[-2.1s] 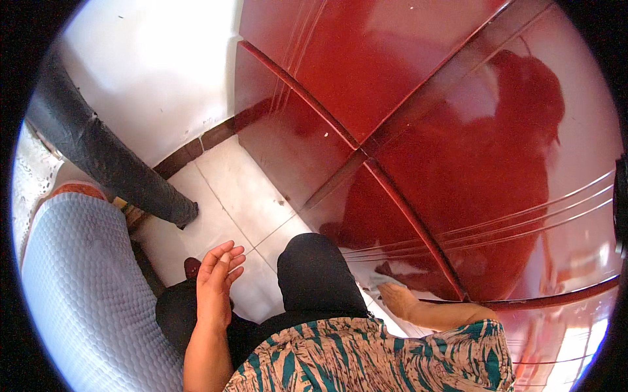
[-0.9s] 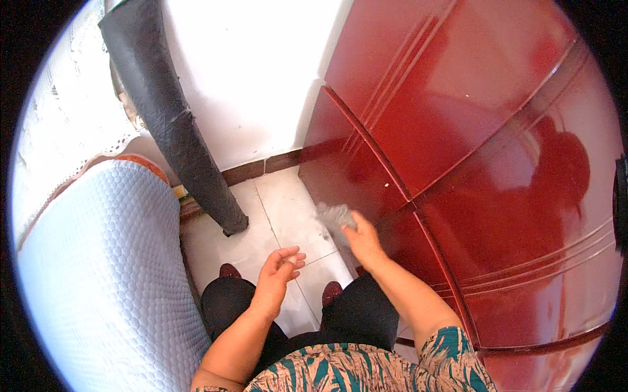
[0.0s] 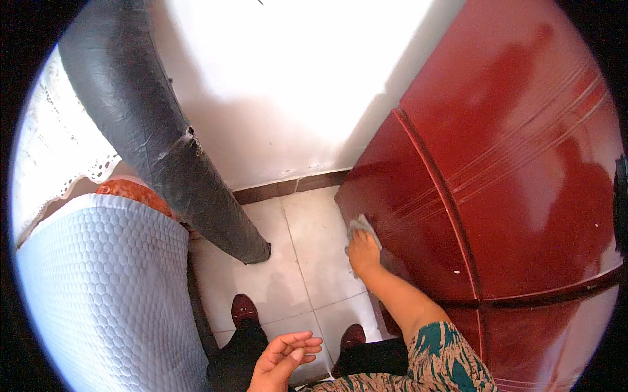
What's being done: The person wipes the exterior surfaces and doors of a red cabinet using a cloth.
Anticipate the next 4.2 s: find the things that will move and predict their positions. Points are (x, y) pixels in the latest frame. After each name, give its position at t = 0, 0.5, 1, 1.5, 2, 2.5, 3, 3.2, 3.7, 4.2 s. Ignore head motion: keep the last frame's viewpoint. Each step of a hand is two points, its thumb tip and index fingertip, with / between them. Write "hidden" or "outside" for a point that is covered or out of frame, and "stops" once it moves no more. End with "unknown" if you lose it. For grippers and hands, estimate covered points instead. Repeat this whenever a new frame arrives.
gray cleaning cloth: (362, 229) (370, 270) (363, 316) (330, 289) (422, 260) (386, 144) (416, 230) (386, 161) (410, 240) (343, 175)
left hand: (299, 350)/(307, 334) (303, 353)/(311, 335) (340, 322)/(327, 301) (334, 292)/(336, 293) (433, 284)/(419, 255) (412, 166)/(384, 146) (428, 265)/(416, 227) (404, 184)/(384, 167) (428, 267)/(402, 232) (352, 177)/(350, 180)
right hand: (354, 250)/(356, 241) (364, 267)/(363, 257) (382, 313)/(372, 297) (362, 343)/(368, 323) (333, 361)/(330, 344) (336, 359)/(331, 339) (333, 363)/(330, 342) (335, 363)/(332, 346) (336, 364)/(335, 344) (340, 364)/(337, 343)

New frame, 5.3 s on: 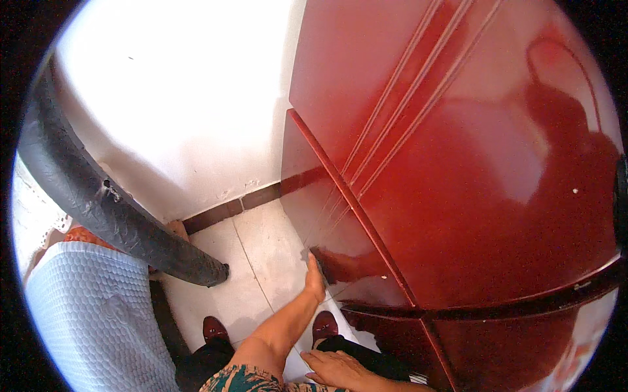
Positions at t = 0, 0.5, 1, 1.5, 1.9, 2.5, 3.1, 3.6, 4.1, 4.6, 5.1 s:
gray cleaning cloth: (308, 257) (305, 206) (341, 265) (355, 281) (327, 231) (349, 283) (370, 283) (284, 128) (356, 285) (282, 168) (335, 277)
left hand: (309, 251)/(325, 254) (322, 224)/(312, 210) (352, 285)/(337, 255) (352, 292)/(338, 270) (324, 227)/(328, 216) (356, 291)/(340, 264) (384, 312)/(366, 272) (297, 141)/(285, 128) (376, 312)/(354, 276) (297, 180)/(285, 174) (351, 288)/(331, 272)
right hand: (308, 376)/(304, 354) (300, 374)/(300, 361) (291, 372)/(290, 356) (289, 355)/(287, 346) (280, 360)/(277, 353) (282, 357)/(281, 349) (290, 370)/(286, 357) (297, 364)/(293, 357) (302, 374)/(296, 360) (306, 376)/(299, 358) (308, 381)/(305, 368)

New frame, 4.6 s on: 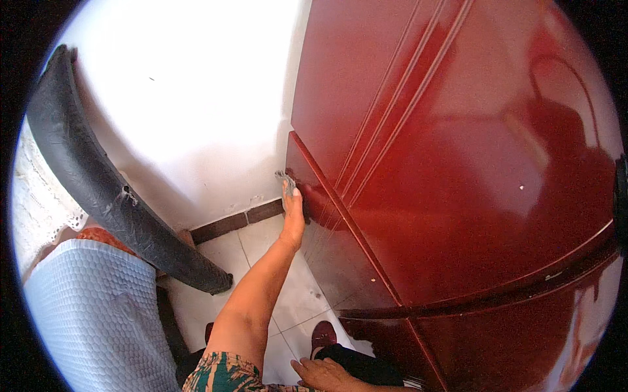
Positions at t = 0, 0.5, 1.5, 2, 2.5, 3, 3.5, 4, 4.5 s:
gray cleaning cloth: (286, 185) (332, 287) (332, 291) (324, 254) (409, 275) (379, 204) (333, 123) (423, 260) (349, 23)
left hand: (299, 196)/(290, 190) (346, 298)/(329, 283) (341, 294)/(333, 285) (329, 262)/(318, 249) (414, 309)/(416, 276) (407, 248)/(372, 194) (350, 141)/(317, 116) (438, 304)/(439, 247) (386, 52)/(339, 35)
right hand: (300, 380)/(294, 363) (301, 385)/(300, 372) (299, 382)/(296, 371) (288, 371)/(287, 358) (284, 364)/(279, 351) (286, 369)/(287, 358) (283, 366)/(282, 356) (287, 373)/(288, 362) (286, 367)/(285, 359)

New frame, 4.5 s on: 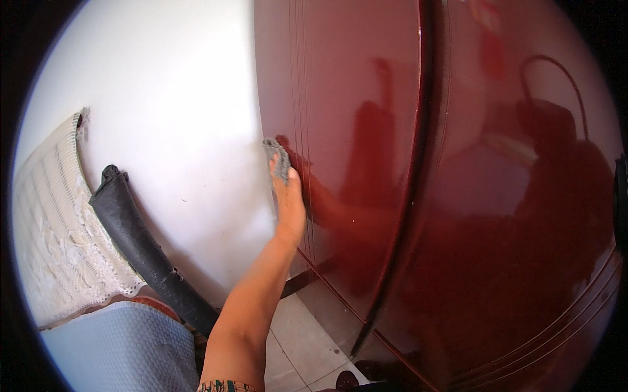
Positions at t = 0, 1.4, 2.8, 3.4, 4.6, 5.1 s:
gray cleaning cloth: (278, 161) (383, 150) (308, 252) (332, 294) (326, 274) (293, 216)
left hand: (295, 175)/(279, 165) (417, 214)/(394, 132) (328, 270)/(306, 246) (355, 321)/(333, 292) (346, 297)/(321, 268) (313, 233)/(293, 213)

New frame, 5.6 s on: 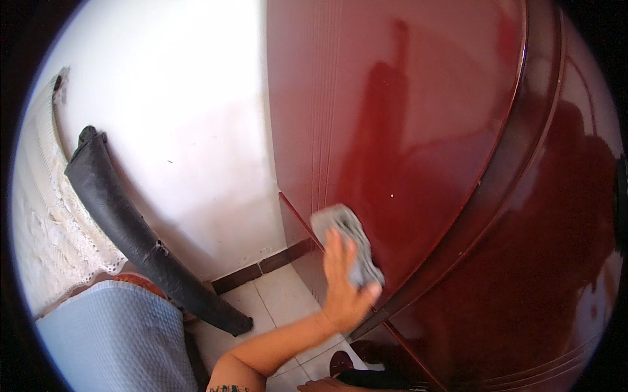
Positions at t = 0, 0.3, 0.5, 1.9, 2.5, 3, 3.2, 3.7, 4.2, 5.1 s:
gray cleaning cloth: (347, 245) (346, 235) (294, 151) (301, 351) (322, 285) (316, 255) (314, 245) (307, 247) (348, 312) (352, 325)
left hand: (377, 282)/(347, 237) (375, 274)/(350, 227) (314, 166)/(289, 143) (286, 348)/(295, 342) (304, 365)/(298, 350) outside/(307, 383) outside/(301, 381) outside/(277, 369) outside/(290, 377) outside/(287, 376)
right hand: outside/(306, 391) outside/(308, 391) outside/(306, 391) (325, 353)/(314, 345) (330, 304)/(316, 290) unknown

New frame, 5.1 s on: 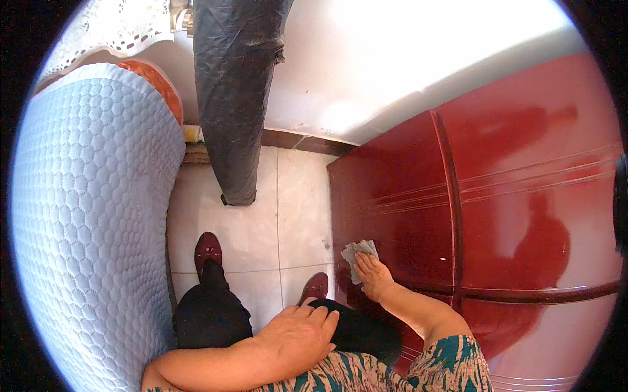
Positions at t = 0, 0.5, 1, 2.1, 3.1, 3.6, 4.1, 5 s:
gray cleaning cloth: (360, 260) (362, 167) (344, 233) (426, 321) (348, 276) (381, 312) (402, 326) (357, 312)
left hand: (331, 346)/(333, 313) (319, 337)/(324, 299) (328, 342)/(329, 304) (315, 316)/(310, 293) (310, 326)/(308, 302) (314, 314)/(307, 295) (307, 316)/(305, 292) (309, 315)/(307, 290)
right hand: (362, 282)/(355, 260) (350, 194)/(356, 170) (343, 252)/(341, 237) (417, 346)/(421, 325) (348, 299)/(347, 290) (384, 337)/(377, 321) (401, 351)/(396, 332) (353, 335)/(349, 320)

